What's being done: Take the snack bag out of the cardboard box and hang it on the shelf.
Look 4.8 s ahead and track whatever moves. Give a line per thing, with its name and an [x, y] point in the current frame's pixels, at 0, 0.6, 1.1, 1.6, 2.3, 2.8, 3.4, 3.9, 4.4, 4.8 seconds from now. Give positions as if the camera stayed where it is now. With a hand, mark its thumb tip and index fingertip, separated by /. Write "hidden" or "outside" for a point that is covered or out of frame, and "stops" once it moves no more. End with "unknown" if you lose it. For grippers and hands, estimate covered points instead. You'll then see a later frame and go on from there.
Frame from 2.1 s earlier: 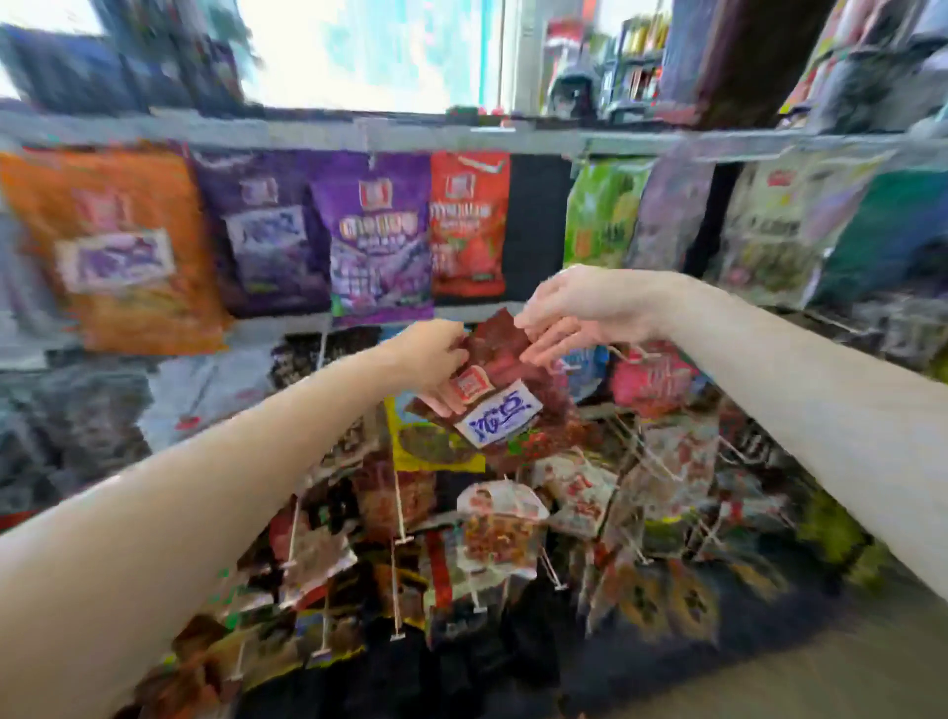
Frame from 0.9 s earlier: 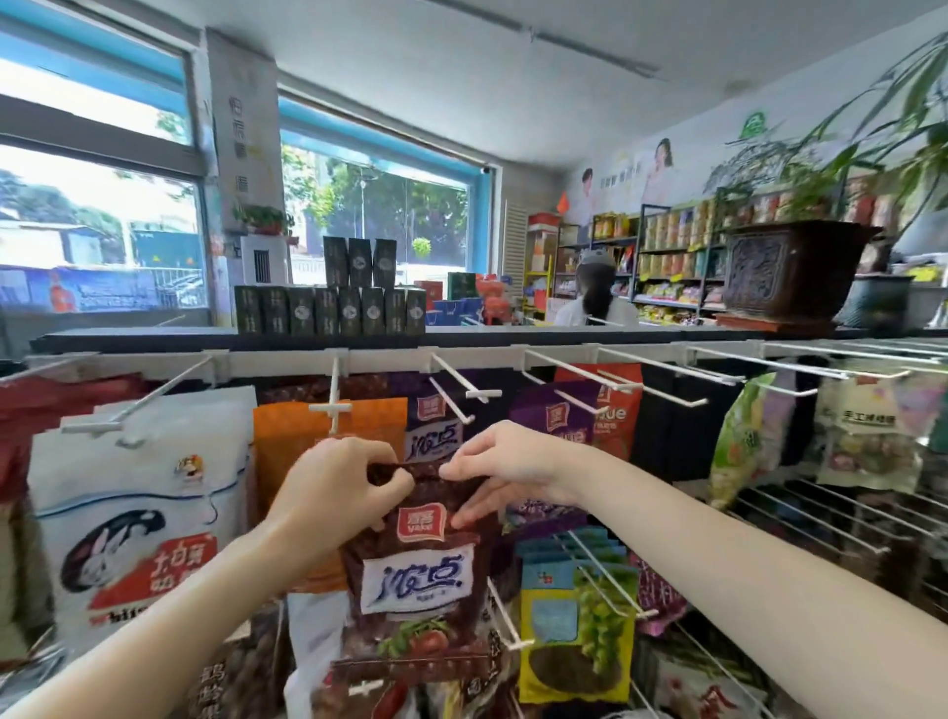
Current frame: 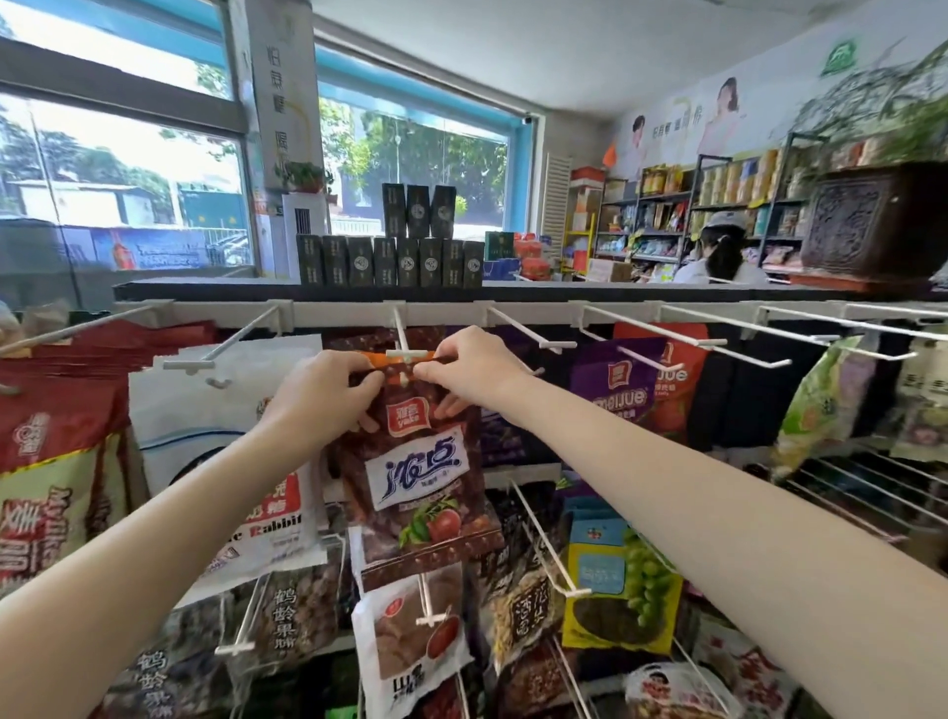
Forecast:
dark maroon snack bag: [418, 468] [398, 454] [400, 453] [400, 453] [400, 453] [400, 453] [400, 453] [400, 453] hidden hidden
red strawberry snack bag: hidden hidden outside outside outside outside outside [666, 599] [400, 531] [396, 488]
left hand: [381, 368]/[389, 379] [367, 450]/[380, 407] [630, 709]/[641, 676] outside outside outside [826, 697]/[808, 701] [592, 461]/[597, 466] [379, 395]/[374, 419] [376, 354]/[371, 376]
right hand: [413, 366]/[426, 380] [447, 403]/[445, 367] [699, 651]/[686, 679] outside outside outside [846, 637]/[850, 629] [655, 514]/[655, 502] [393, 417]/[412, 424] [399, 384]/[411, 391]

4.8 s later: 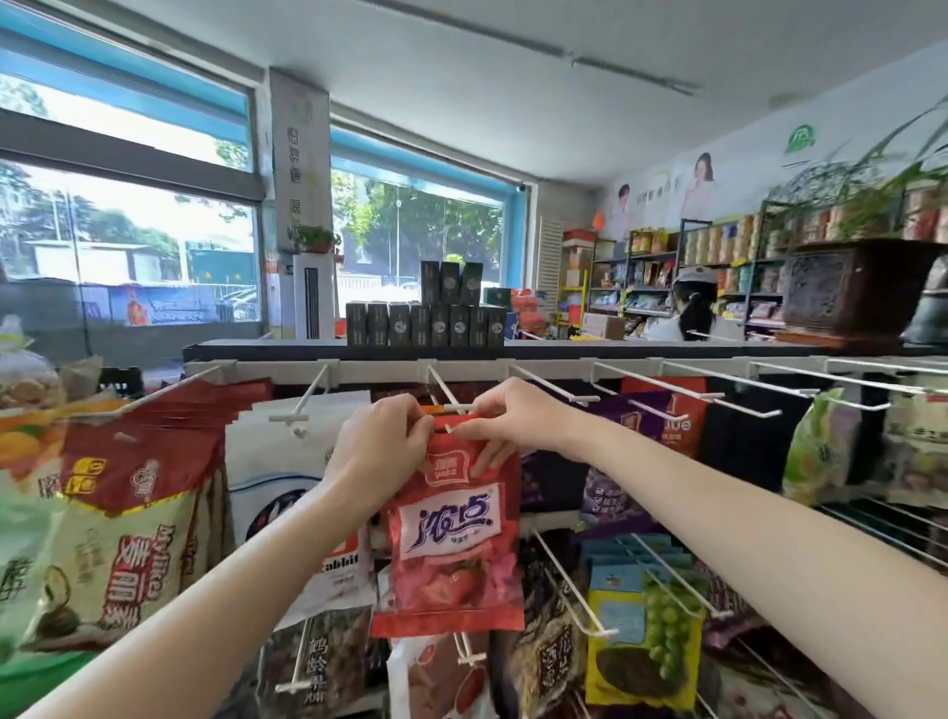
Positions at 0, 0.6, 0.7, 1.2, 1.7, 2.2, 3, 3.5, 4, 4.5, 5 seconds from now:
red strawberry snack bag: [450, 525] [452, 516] [448, 509] [429, 504] stops
cream lollipop bag: outside outside outside outside outside outside outside outside [640, 679] [692, 621] [767, 675]
left hand: [432, 407]/[426, 426] [453, 536]/[432, 431] [440, 516]/[428, 429] [556, 671]/[567, 620] outside outside outside [797, 551]/[773, 541] [677, 494]/[702, 490] [678, 526]/[658, 541] [813, 557]/[766, 566]
right hand: [451, 432]/[458, 439] [485, 531]/[448, 438] [489, 514]/[448, 432] [613, 618]/[587, 588] outside outside [860, 717]/outside [831, 532]/[809, 550] [673, 505]/[666, 507] [732, 525]/[754, 535] [883, 570]/[892, 578]

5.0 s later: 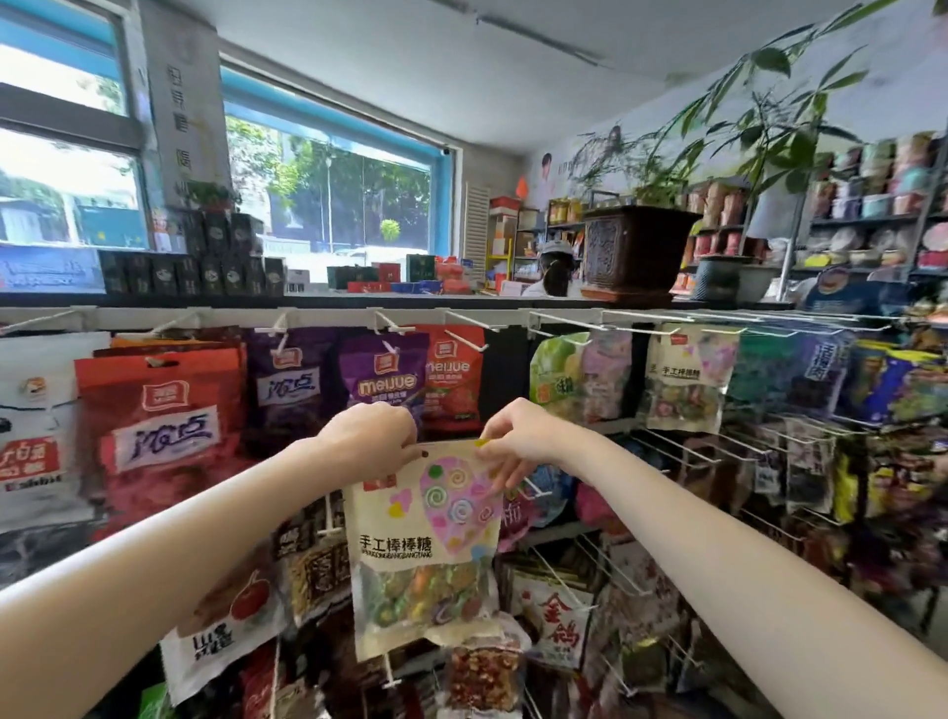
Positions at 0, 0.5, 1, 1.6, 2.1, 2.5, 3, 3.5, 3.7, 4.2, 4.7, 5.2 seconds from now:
cream lollipop bag: [422, 543] [609, 501] [740, 449] [726, 387] [721, 388] [695, 380] stops
purple grape snack bag: outside outside outside outside outside outside outside outside outside outside outside [531, 669]
left hand: [426, 444]/[401, 456] [607, 398]/[584, 412] [732, 365]/[721, 373] [739, 330]/[732, 338] [731, 321]/[724, 330] [702, 346]/[707, 325] [706, 392]/[705, 376] [529, 648]/[532, 620] outside outside outside [520, 660]/[502, 667]
right hand: [481, 452]/[482, 456] [628, 404]/[635, 418] [766, 369]/[774, 378] [758, 329]/[759, 338] [749, 323]/[750, 332] [735, 324]/[730, 331] [725, 408]/[724, 415] [573, 655]/[586, 672] outside outside outside [511, 629]/[519, 646]

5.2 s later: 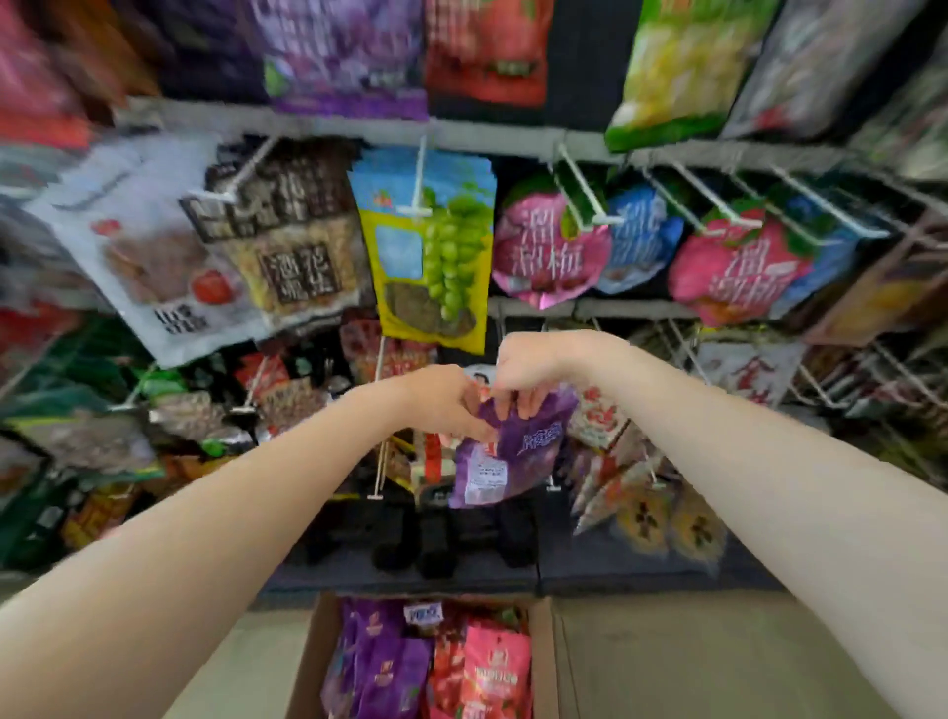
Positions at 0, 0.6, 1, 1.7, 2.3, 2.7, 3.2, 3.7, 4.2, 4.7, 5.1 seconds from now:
purple grape snack bag: [511, 445] outside outside outside outside outside outside stops
pink meijue gummy bag: outside outside outside outside outside outside outside outside outside outside [440, 663]
left hand: [494, 433]/[463, 433] outside unknown
right hand: [496, 395]/[498, 417] outside outside outside outside outside outside [408, 423]/[381, 432] [466, 702]/[463, 706] [453, 710]/[459, 713] [454, 637]/[454, 632]

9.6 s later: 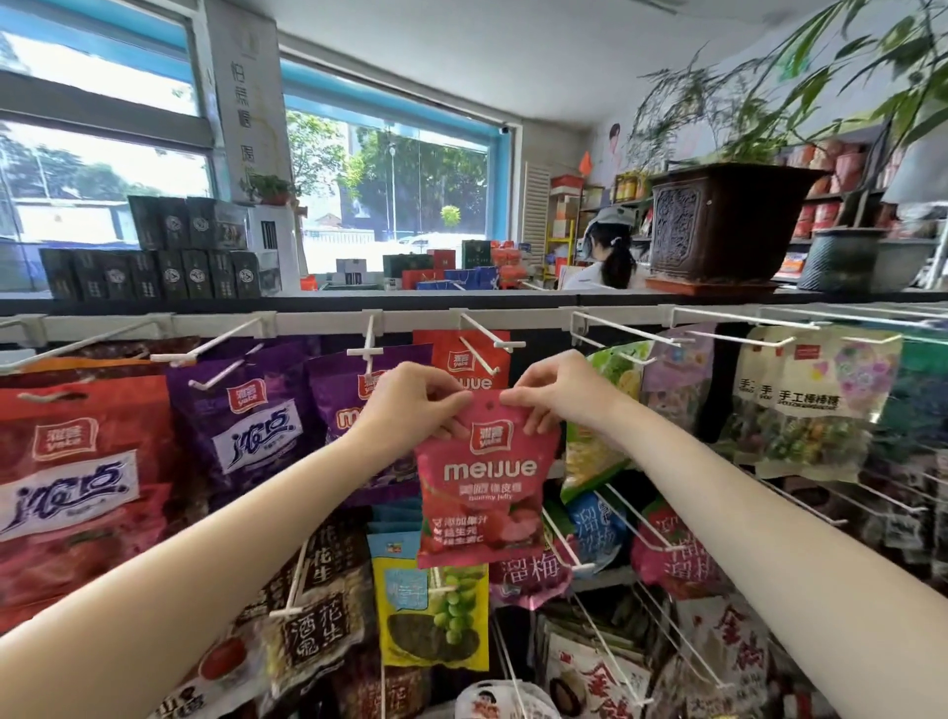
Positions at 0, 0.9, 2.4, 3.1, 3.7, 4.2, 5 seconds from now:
pink meijue gummy bag: [486, 477] [465, 414] hidden hidden [456, 406] stops
pink meijue gummy bag: hidden hidden outside outside [320, 684] [325, 590] [486, 441]
left hand: [473, 395]/[473, 401] [435, 442]/[469, 393] outside outside [298, 555]/[303, 571] [335, 453]/[356, 456] [459, 421]/[475, 368]
right hand: [498, 398]/[508, 404] [496, 350]/[496, 360] outside outside [386, 576]/[394, 576] [395, 480]/[407, 489] [504, 369]/[505, 371]

